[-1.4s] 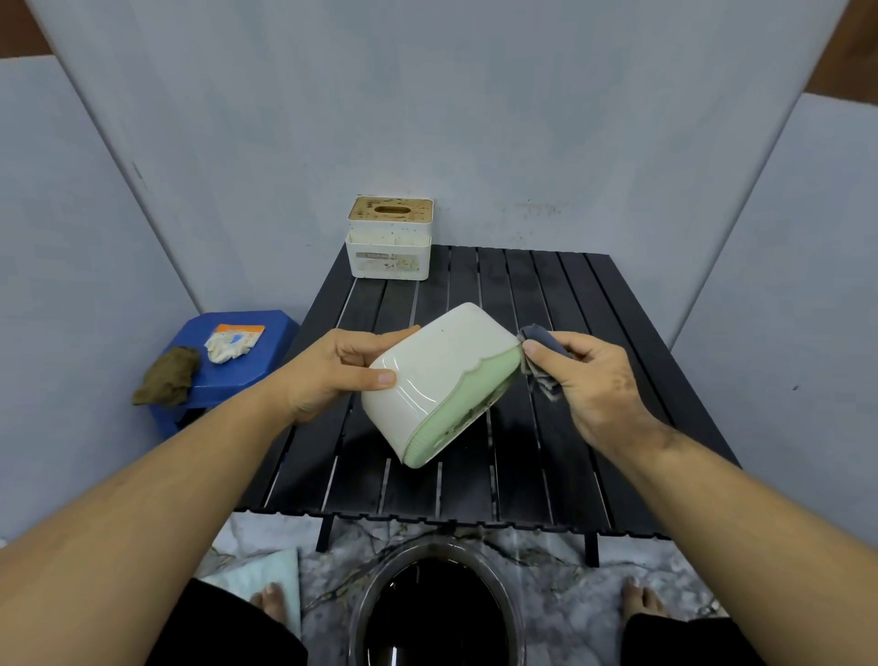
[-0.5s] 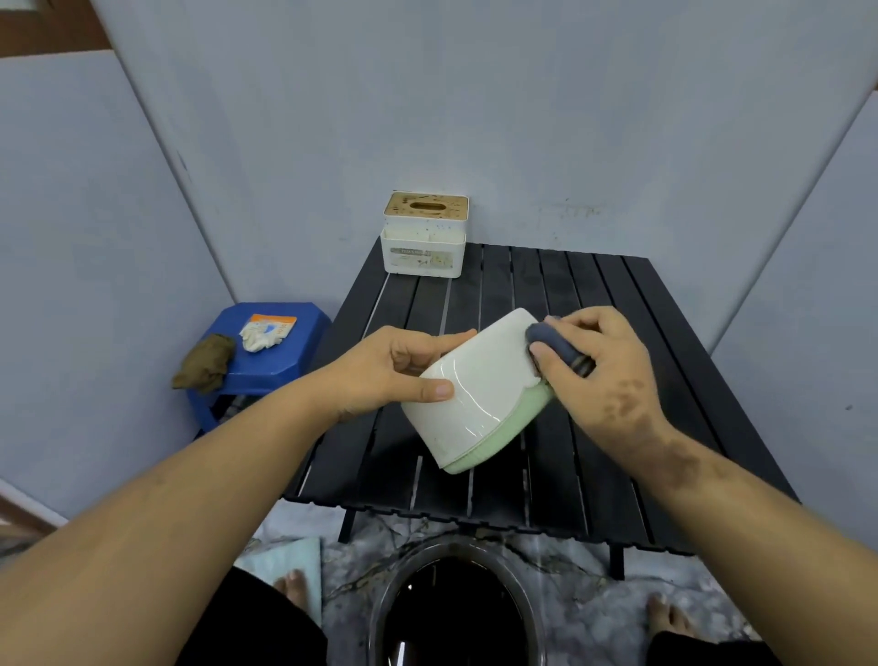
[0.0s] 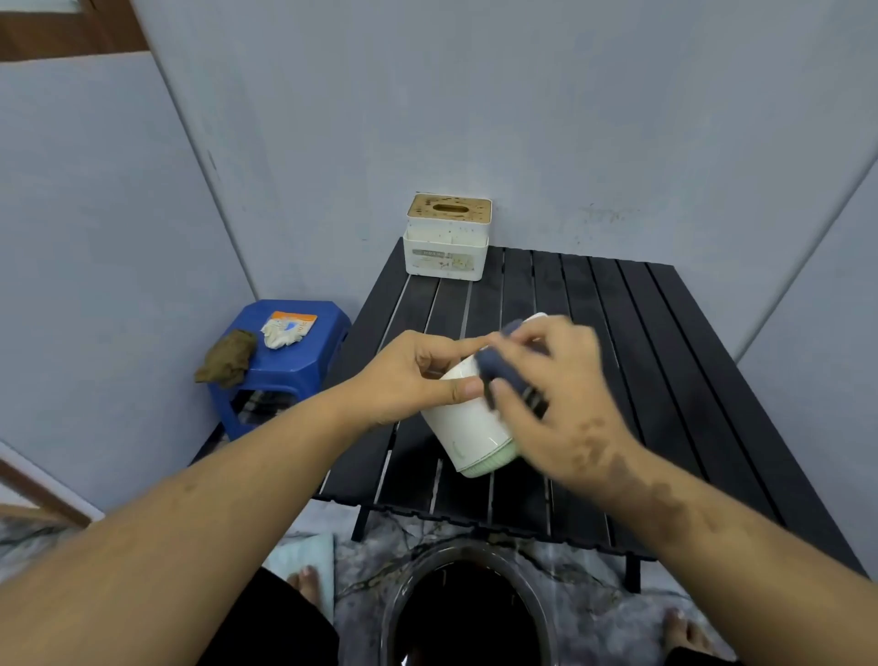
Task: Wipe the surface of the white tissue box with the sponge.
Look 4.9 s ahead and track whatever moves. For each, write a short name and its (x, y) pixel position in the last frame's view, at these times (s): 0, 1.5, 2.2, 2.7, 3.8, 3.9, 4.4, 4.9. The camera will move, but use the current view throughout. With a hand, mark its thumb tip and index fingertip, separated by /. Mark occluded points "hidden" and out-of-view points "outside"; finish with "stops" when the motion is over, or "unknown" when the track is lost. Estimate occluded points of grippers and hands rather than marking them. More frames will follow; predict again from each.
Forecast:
white tissue box with green base: (477, 409) (486, 409) (482, 393) (495, 398) (494, 381) (495, 381) (499, 380) (498, 374)
dark blue sponge cloth: (506, 367) (530, 346) (569, 368) (558, 346) (504, 432) (498, 435) (482, 448) (494, 439)
left hand: (480, 387)/(496, 351) (471, 428)/(491, 349) (445, 419)/(475, 347) (462, 426)/(494, 348) (444, 414)/(475, 344) (443, 412)/(474, 344) (498, 303)/(478, 347) (517, 316)/(488, 348)
right hand: (498, 382)/(494, 340) (515, 348)/(511, 314) (554, 373)/(554, 329) (542, 349)/(546, 314) (485, 449)/(493, 395) (486, 455)/(485, 402) (480, 465)/(469, 416) (496, 458)/(480, 413)

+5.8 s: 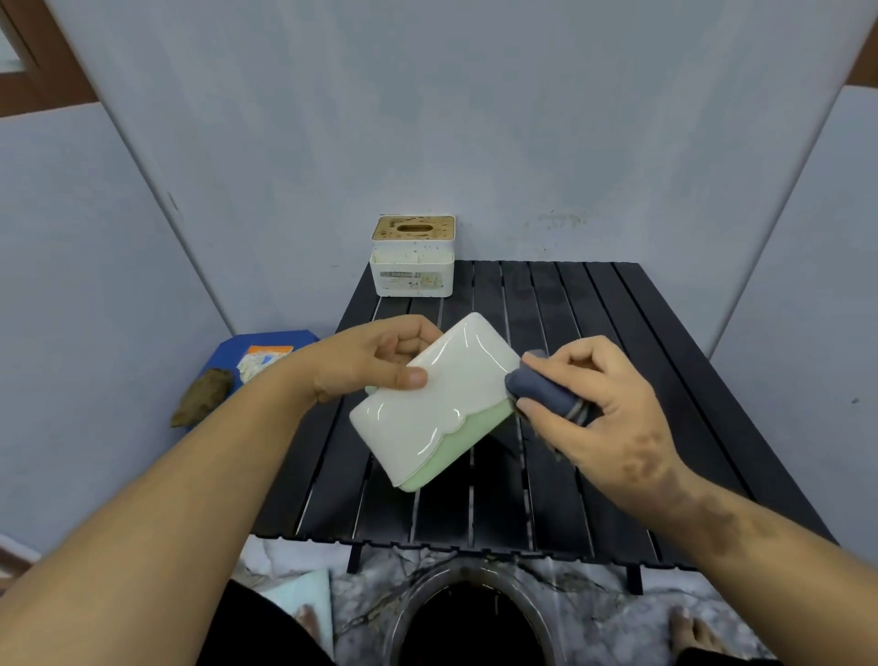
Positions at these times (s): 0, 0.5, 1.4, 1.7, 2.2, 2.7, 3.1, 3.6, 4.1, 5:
white tissue box with green base: (440, 401) (422, 385) (416, 387) (407, 390) (406, 387) (407, 383) (410, 380) (415, 380) (420, 389) (435, 404)
dark blue sponge cloth: (545, 390) (519, 374) (517, 353) (501, 383) (481, 390) (443, 415) (464, 407) (494, 380) (518, 352) (492, 347)
left hand: (429, 382)/(440, 356) (400, 385)/(417, 348) (389, 382)/(401, 355) (386, 387)/(412, 319) (388, 370)/(415, 319) (389, 362)/(417, 315) (391, 355)/(415, 311) (396, 350)/(418, 310) (404, 366)/(426, 318) (423, 402)/(449, 333)
right hand: (523, 405)/(523, 355) (497, 389)/(500, 345) (497, 362)/(497, 328) (480, 400)/(478, 361) (454, 406)/(460, 363) (433, 432)/(429, 393) (451, 419)/(454, 386) (479, 384)/(488, 353) (495, 353)/(487, 333) (465, 350)/(467, 320)

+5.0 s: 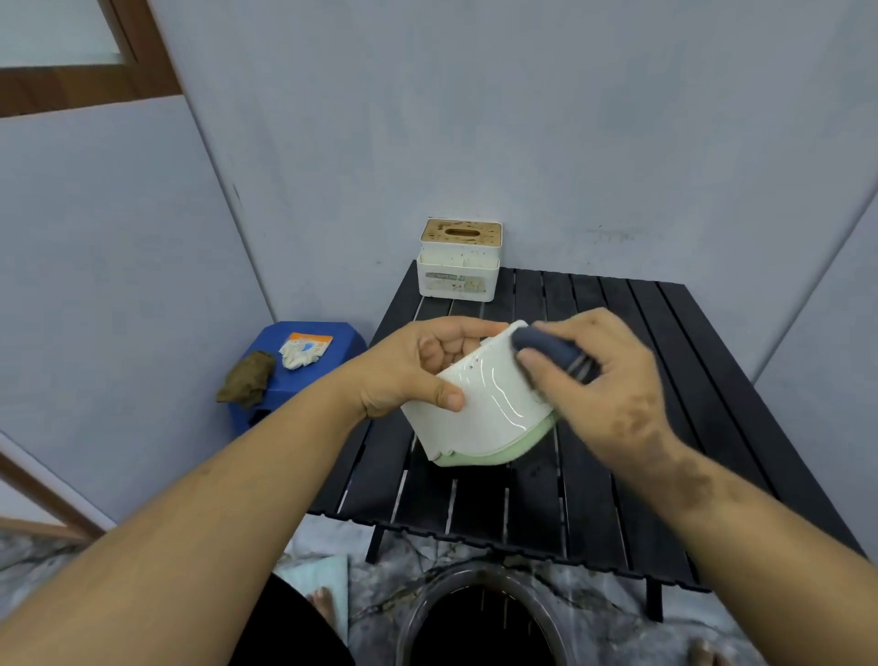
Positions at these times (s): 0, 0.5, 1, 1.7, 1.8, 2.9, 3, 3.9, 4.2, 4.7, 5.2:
white tissue box with green base: (487, 402) (479, 410) (464, 408) (477, 392) (470, 398) (469, 388) (465, 380) (453, 377) (464, 380) (469, 380) (470, 372)
dark blue sponge cloth: (551, 352) (527, 359) (497, 406) (569, 372) (546, 402) (526, 372) (554, 362) (515, 374) (550, 338) (531, 353) (573, 358)
left hand: (481, 398)/(502, 335) (487, 400)/(510, 338) (464, 418)/(494, 351) (452, 431)/(486, 324) (442, 442)/(480, 331) (453, 429)/(480, 323) (454, 410)/(470, 314) (437, 374)/(444, 311) (451, 377)/(465, 311) (472, 377)/(480, 312) (450, 365)/(465, 304)
right hand: (524, 352)/(529, 323) (499, 355)/(503, 322) (481, 413)/(483, 375) (542, 375)/(549, 342) (519, 409)/(528, 371) (505, 386)/(510, 346) (530, 372)/(536, 331) (521, 379)/(506, 373) (543, 336)/(526, 324) (535, 363)/(521, 355) (557, 362)/(555, 337)

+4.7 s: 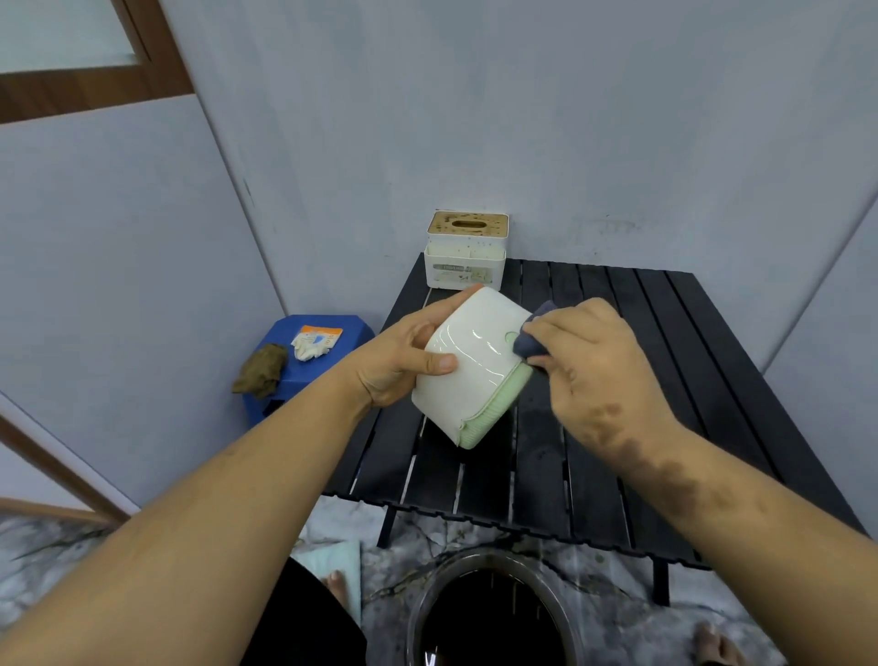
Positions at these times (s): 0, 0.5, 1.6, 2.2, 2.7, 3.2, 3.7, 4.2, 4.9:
white tissue box with green base: (475, 365) (476, 358) (491, 333) (489, 359) (492, 360) (493, 360) (496, 360) (505, 361) (497, 373)
dark blue sponge cloth: (534, 338) (576, 343) (614, 320) (568, 359) (553, 348) (483, 372) (490, 360) (555, 322) (486, 323)
left hand: (477, 360)/(485, 300) (456, 350)/(471, 292) (460, 319)/(452, 257) (474, 406)/(437, 308) (486, 404)/(457, 324) (489, 418)/(457, 325) (494, 418)/(465, 325) (497, 415)/(467, 320) (512, 422)/(474, 317)
right hand: (538, 348)/(525, 339) (561, 347)/(558, 323) (599, 325)/(599, 297) (549, 372)/(558, 349) (541, 352)/(525, 337) (494, 393)/(473, 372) (493, 381)/(478, 351) (542, 320)/(546, 295) (471, 324)/(469, 298)

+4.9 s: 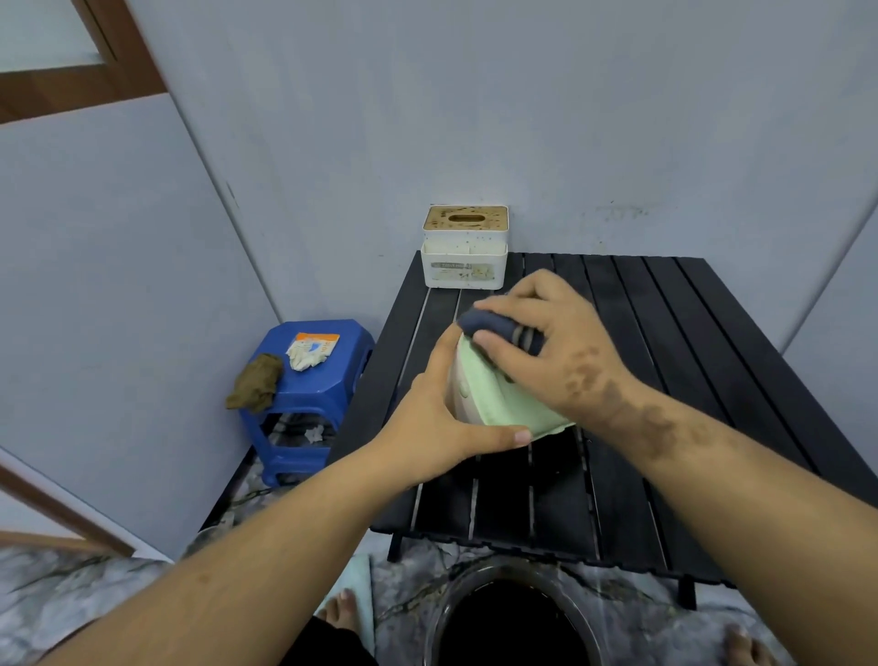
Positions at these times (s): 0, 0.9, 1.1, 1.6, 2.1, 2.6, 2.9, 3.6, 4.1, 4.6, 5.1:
white tissue box with green base: (510, 384) (543, 390) (544, 390) (548, 382) (547, 382) (550, 380) (554, 380) (536, 383) (535, 375) (516, 364) (510, 364)
dark blue sponge cloth: (497, 330) (532, 324) (555, 313) (542, 322) (533, 322) (556, 305) (565, 304) (528, 326) (614, 321) (553, 369) (569, 379)
left hand: (530, 439)/(481, 323) (546, 467)/(510, 320) (549, 469)/(512, 316) (554, 460)/(515, 313) (556, 446)/(520, 314) (558, 451)/(520, 302) (561, 451)/(521, 300) (525, 443)/(514, 314) (511, 435)/(490, 315) (503, 402)/(478, 317) (504, 394)/(470, 321)
right hand: (479, 332)/(475, 302) (510, 333)/(498, 321) (533, 320)/(521, 310) (520, 328)/(505, 314) (508, 335)/(498, 312) (535, 310)/(521, 296) (541, 307)/(529, 296) (509, 326)/(497, 307) (596, 329)/(588, 304) (545, 389)/(533, 355) (555, 392)/(547, 356)

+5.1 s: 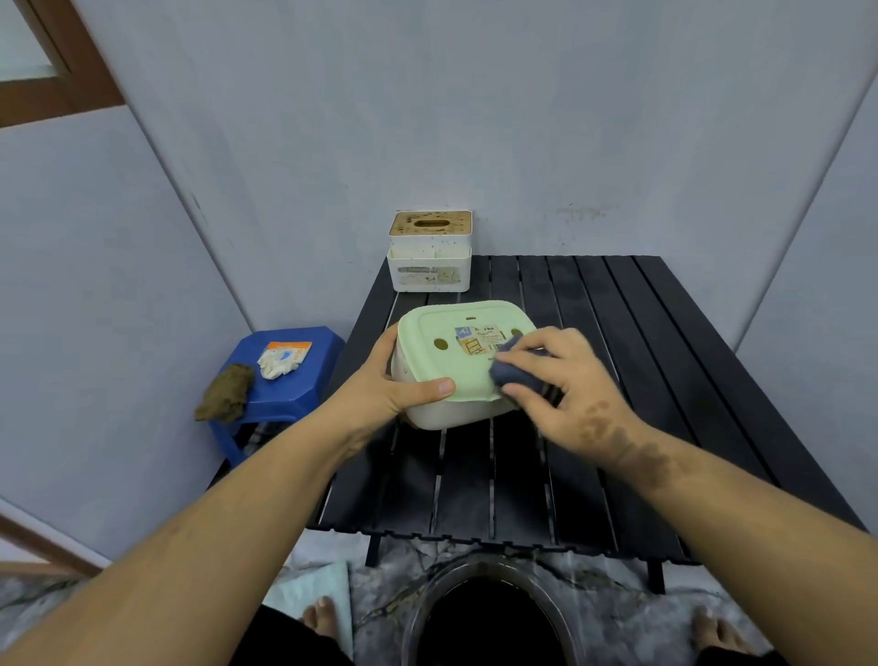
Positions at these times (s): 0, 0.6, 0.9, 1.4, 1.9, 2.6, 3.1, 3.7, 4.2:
white tissue box with green base: (465, 361) (470, 360) (473, 357) (474, 359) (478, 359) (494, 359) (491, 360) stops
dark blue sponge cloth: (520, 373) (537, 364) (473, 375) (472, 356) (551, 354) (555, 321) (549, 326) (504, 368) (517, 323)
left hand: (457, 390)/(427, 321) (458, 390)/(431, 318) (466, 392)/(437, 315) (483, 409)/(452, 312) (468, 402)/(440, 318) (481, 413)/(459, 319) (482, 404)/(447, 312) (490, 408)/(456, 311) (482, 412)/(457, 314)
right hand: (507, 386)/(499, 352) (528, 373)/(517, 356) (473, 388)/(460, 373) (479, 369)/(461, 351) (552, 368)/(533, 345) (547, 323)/(541, 303) (554, 322)/(542, 318) (503, 381)/(484, 362) (512, 326)/(506, 304)

